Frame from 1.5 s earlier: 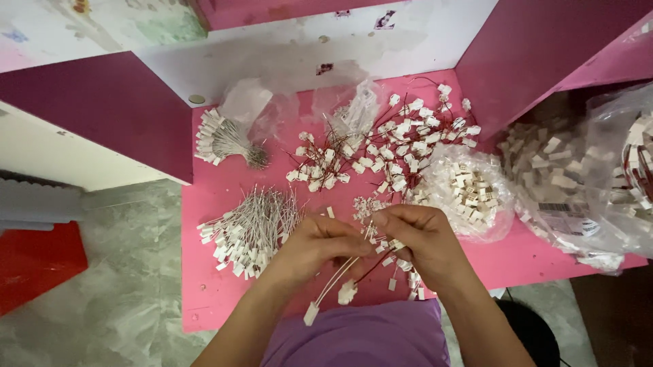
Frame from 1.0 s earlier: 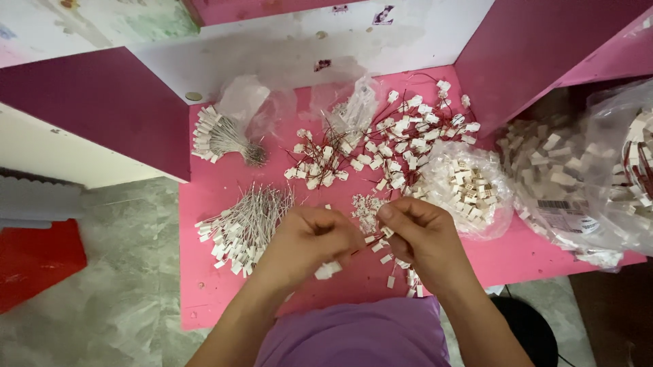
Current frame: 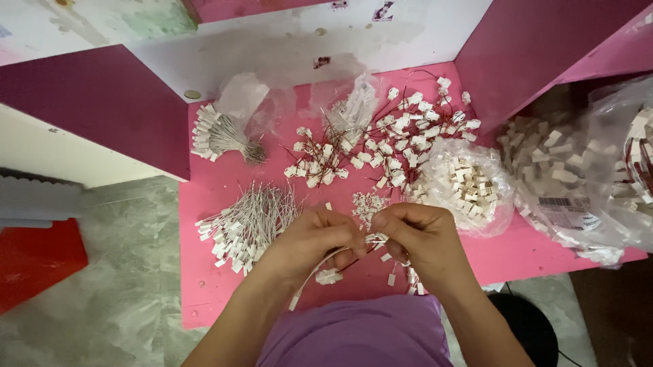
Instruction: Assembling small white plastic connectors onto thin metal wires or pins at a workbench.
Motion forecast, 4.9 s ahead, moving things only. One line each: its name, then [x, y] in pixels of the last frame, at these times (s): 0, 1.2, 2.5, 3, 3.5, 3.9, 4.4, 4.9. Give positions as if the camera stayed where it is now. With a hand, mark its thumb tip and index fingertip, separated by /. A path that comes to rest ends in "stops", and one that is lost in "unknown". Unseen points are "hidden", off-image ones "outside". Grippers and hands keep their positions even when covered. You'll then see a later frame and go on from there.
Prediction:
white twin wire with plug: [316, 267] hidden [363, 261] [388, 236] [387, 240] [384, 240] [390, 242] [395, 243]
red wire with white connector: [345, 265] hidden [380, 256] hidden hidden hidden [375, 228] [380, 236]
left hand: [356, 240]/[361, 253] [361, 237]/[361, 246] [361, 227]/[353, 223] [379, 224]/[385, 215] [377, 229]/[382, 222] [378, 231]/[372, 227] [381, 236]/[384, 219] [382, 243]/[381, 232]
right hand: [380, 218]/[376, 225] [383, 221]/[376, 221] [396, 236]/[394, 253] [396, 220]/[386, 233] [392, 226]/[383, 232] [390, 229]/[381, 231] [404, 218]/[393, 219] [393, 230]/[389, 234]

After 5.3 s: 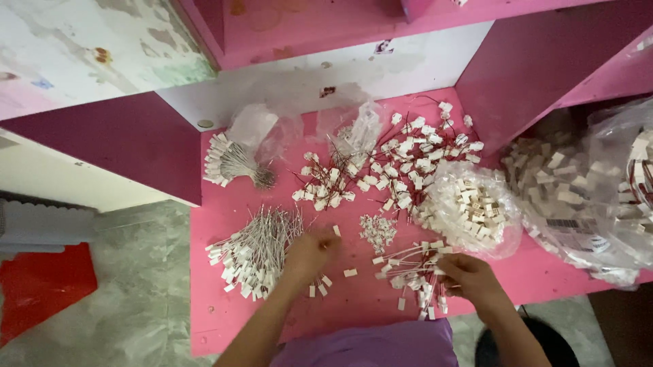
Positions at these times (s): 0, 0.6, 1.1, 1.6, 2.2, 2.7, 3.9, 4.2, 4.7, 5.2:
red wire with white connector: hidden hidden [341, 222] [349, 218] [361, 272] [354, 285] [317, 282] [330, 284] [336, 281] [342, 287]
small white connector housing: hidden hidden [357, 245] [361, 247] hidden hidden [355, 242] [372, 226] stops
left hand: [337, 247]/[340, 239] [334, 224]/[334, 229] [325, 222]/[329, 236] [353, 237]/[360, 236] [370, 247]/[369, 246] [374, 261]/[373, 264] [327, 255]/[325, 262] [341, 250]/[338, 260] [345, 247]/[339, 260] [356, 253]/[353, 263]
right hand: [440, 264]/[435, 266] [415, 235]/[415, 215] [364, 242]/[354, 234] [360, 252]/[353, 254] [393, 235]/[386, 232] [386, 240]/[378, 241] [364, 245]/[353, 230] [381, 233]/[372, 208] [385, 231]/[374, 208] [385, 234]/[379, 213]

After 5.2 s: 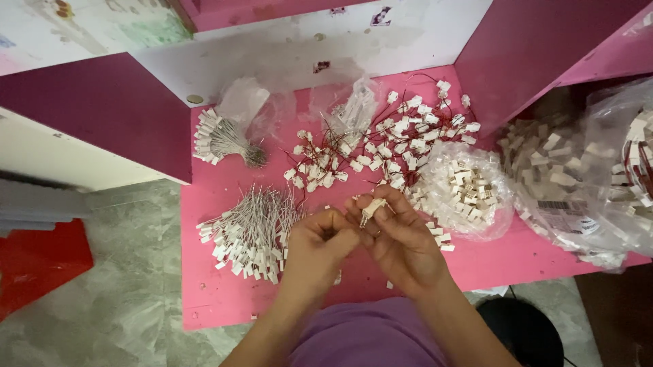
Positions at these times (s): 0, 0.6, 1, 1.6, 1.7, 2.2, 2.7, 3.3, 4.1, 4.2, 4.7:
red wire with white connector: [338, 267] [331, 263] [330, 265] [335, 263] [340, 264] [334, 268] [389, 249] [365, 258] [364, 232] [363, 234] [364, 243]
small white connector housing: [373, 207] [365, 218] [363, 218] [373, 219] [376, 217] [373, 219] [381, 230] [388, 240] [392, 228] stops
left hand: [353, 234]/[349, 244] [350, 229]/[349, 225] [351, 231]/[349, 236] [359, 225]/[364, 231] [360, 230]/[365, 236] [358, 227]/[361, 232] [354, 216]/[352, 212] [380, 223]/[383, 217] [378, 234]/[381, 220] [379, 235]/[380, 220] [379, 242]/[383, 223]
right hand: [382, 215]/[376, 193] [372, 224]/[363, 208] [369, 223]/[360, 211] [380, 224]/[374, 207] [383, 223]/[376, 205] [379, 224]/[374, 209] [414, 235]/[408, 243] [391, 226]/[387, 236] [404, 218]/[391, 220] stops

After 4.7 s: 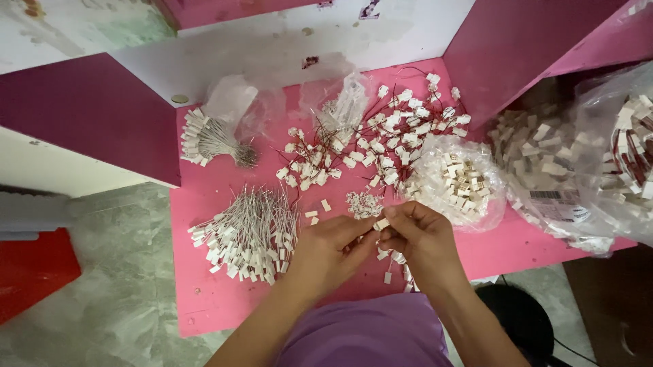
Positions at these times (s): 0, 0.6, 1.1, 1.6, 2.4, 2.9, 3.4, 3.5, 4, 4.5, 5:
red wire with white connector: [357, 241] [357, 250] [345, 272] [329, 286] [341, 294] [348, 262] [348, 230] [350, 232] [356, 239] [361, 245] [365, 249]
small white connector housing: [382, 224] [365, 243] [354, 255] [337, 268] [345, 284] [355, 257] [367, 226] [367, 228] hidden hidden hidden
white twin wire with plug: hidden hidden [302, 245] [308, 241] [317, 235] [327, 278] [319, 266] [309, 273] [295, 290] [327, 272] [349, 259]
left hand: [372, 239]/[375, 220] [288, 228]/[285, 225] [309, 251]/[296, 255] [307, 245]/[310, 250] [300, 201]/[313, 197] [347, 245]/[357, 253] [342, 241]/[348, 253] [345, 243]/[350, 255] [348, 240]/[347, 252] [349, 237]/[343, 248] [337, 215]/[337, 220]
right hand: [394, 210]/[387, 215] [381, 224]/[378, 234] [347, 238]/[353, 256] [327, 255]/[326, 264] [331, 274]/[326, 274] [365, 220]/[357, 224] [376, 208]/[364, 220] [378, 206]/[363, 221] [359, 226]/[351, 227] [360, 220]/[354, 226] [386, 234]/[391, 250]

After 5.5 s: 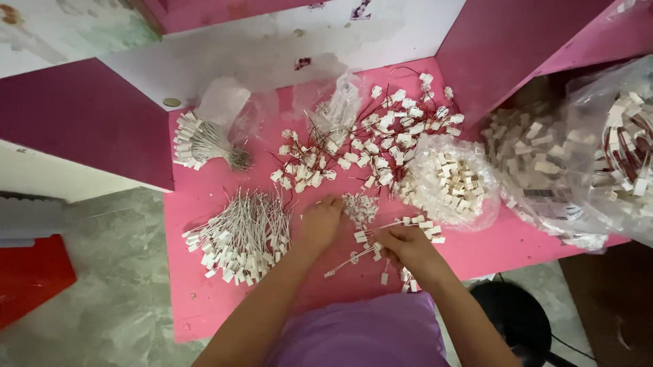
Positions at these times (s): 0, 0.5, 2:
left hand: [338, 214]/[338, 206] [342, 213]/[339, 206] [334, 230]/[331, 227]

